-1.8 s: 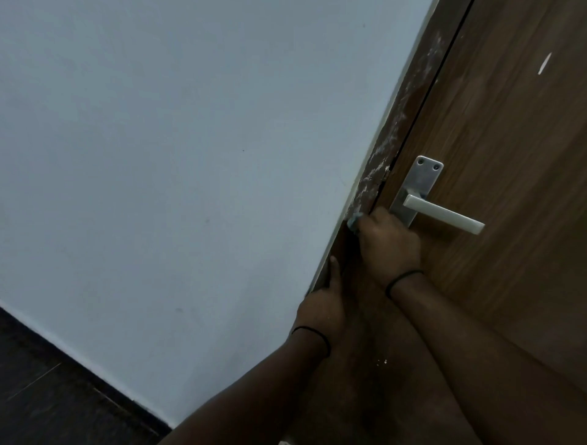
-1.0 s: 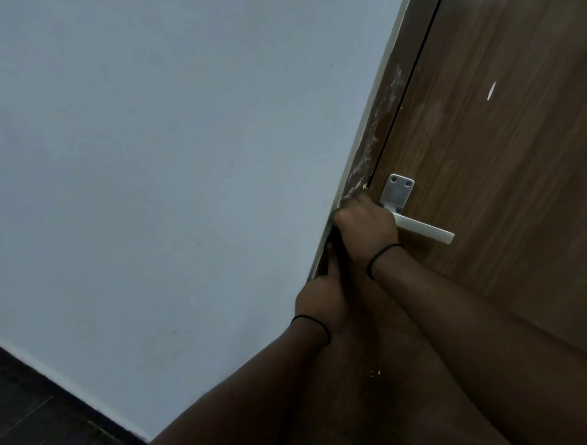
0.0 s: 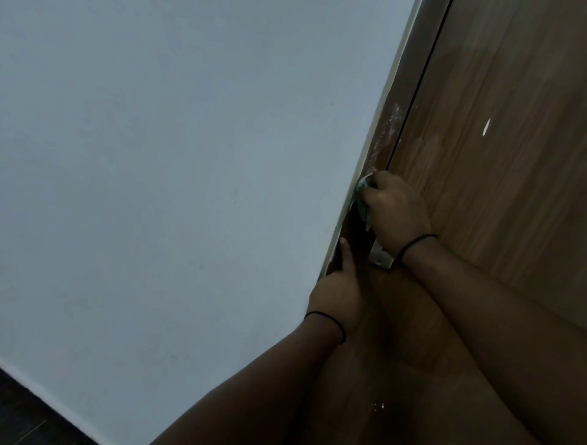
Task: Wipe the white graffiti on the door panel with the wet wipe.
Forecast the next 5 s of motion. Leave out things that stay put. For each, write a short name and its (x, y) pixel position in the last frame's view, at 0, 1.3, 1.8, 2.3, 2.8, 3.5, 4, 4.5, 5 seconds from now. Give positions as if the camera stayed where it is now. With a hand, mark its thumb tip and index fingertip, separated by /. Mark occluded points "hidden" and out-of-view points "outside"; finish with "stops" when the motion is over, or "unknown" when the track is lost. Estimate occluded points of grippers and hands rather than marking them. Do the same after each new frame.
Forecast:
crumpled light blue wet wipe: (364, 198) (358, 190) (372, 157) (370, 162) (386, 143) (399, 86) (403, 183) (385, 197) (467, 192)
left hand: (356, 281)/(338, 235) (349, 272)/(339, 227) (365, 233)/(353, 186) (360, 235)/(352, 187) (361, 220)/(358, 195) (362, 217)/(362, 198) (359, 222)/(357, 188) (360, 245)/(358, 203) (383, 239)/(378, 217)
right hand: (373, 203)/(370, 196) (380, 189)/(366, 189) (375, 166)/(370, 163) (383, 165)/(377, 166) (395, 152)/(389, 144) (414, 90)/(404, 84) (413, 194)/(405, 185) (391, 213)/(379, 200) (472, 199)/(462, 190)

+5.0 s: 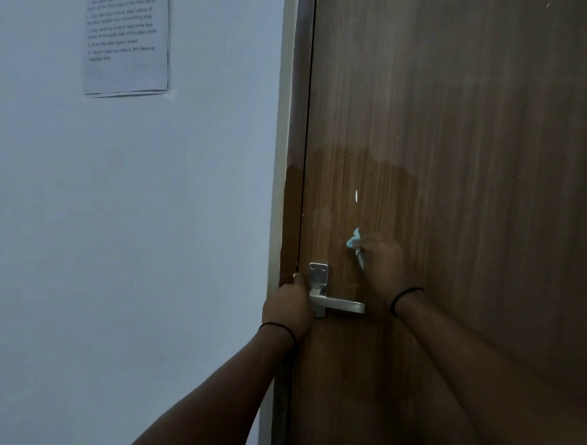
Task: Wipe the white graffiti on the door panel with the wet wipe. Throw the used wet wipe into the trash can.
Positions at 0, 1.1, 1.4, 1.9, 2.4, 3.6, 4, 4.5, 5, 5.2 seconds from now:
crumpled light blue wet wipe: (356, 245) (437, 231) (390, 288) (388, 291) (302, 286) (348, 310) (367, 315) (400, 377) (458, 381) (498, 390)
left hand: (309, 295)/(303, 276) (319, 279)/(316, 267) (307, 284)/(308, 277) (302, 299)/(304, 294) (289, 301)/(293, 298) (283, 303)/(288, 297) (316, 310)/(320, 303) (385, 374)/(385, 357) (456, 382)/(453, 370) (488, 383)/(489, 379)
right hand: (359, 250)/(353, 244) (405, 266)/(427, 238) (393, 297)/(389, 278) (388, 290)/(389, 290) (309, 296)/(301, 286) (371, 328)/(349, 311) (369, 322)/(363, 310) (411, 364)/(409, 375) (458, 366)/(461, 376) (518, 376)/(500, 382)

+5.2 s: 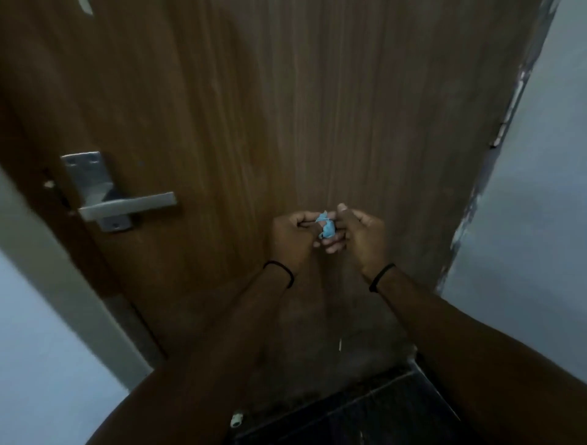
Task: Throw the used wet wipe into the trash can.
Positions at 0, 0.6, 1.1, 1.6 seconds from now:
crumpled light blue wet wipe: (327, 226) (507, 275) outside hidden
left hand: (319, 223)/(320, 219) (495, 267)/(495, 269) outside outside
right hand: (340, 208)/(328, 219) (511, 278)/(509, 270) outside outside

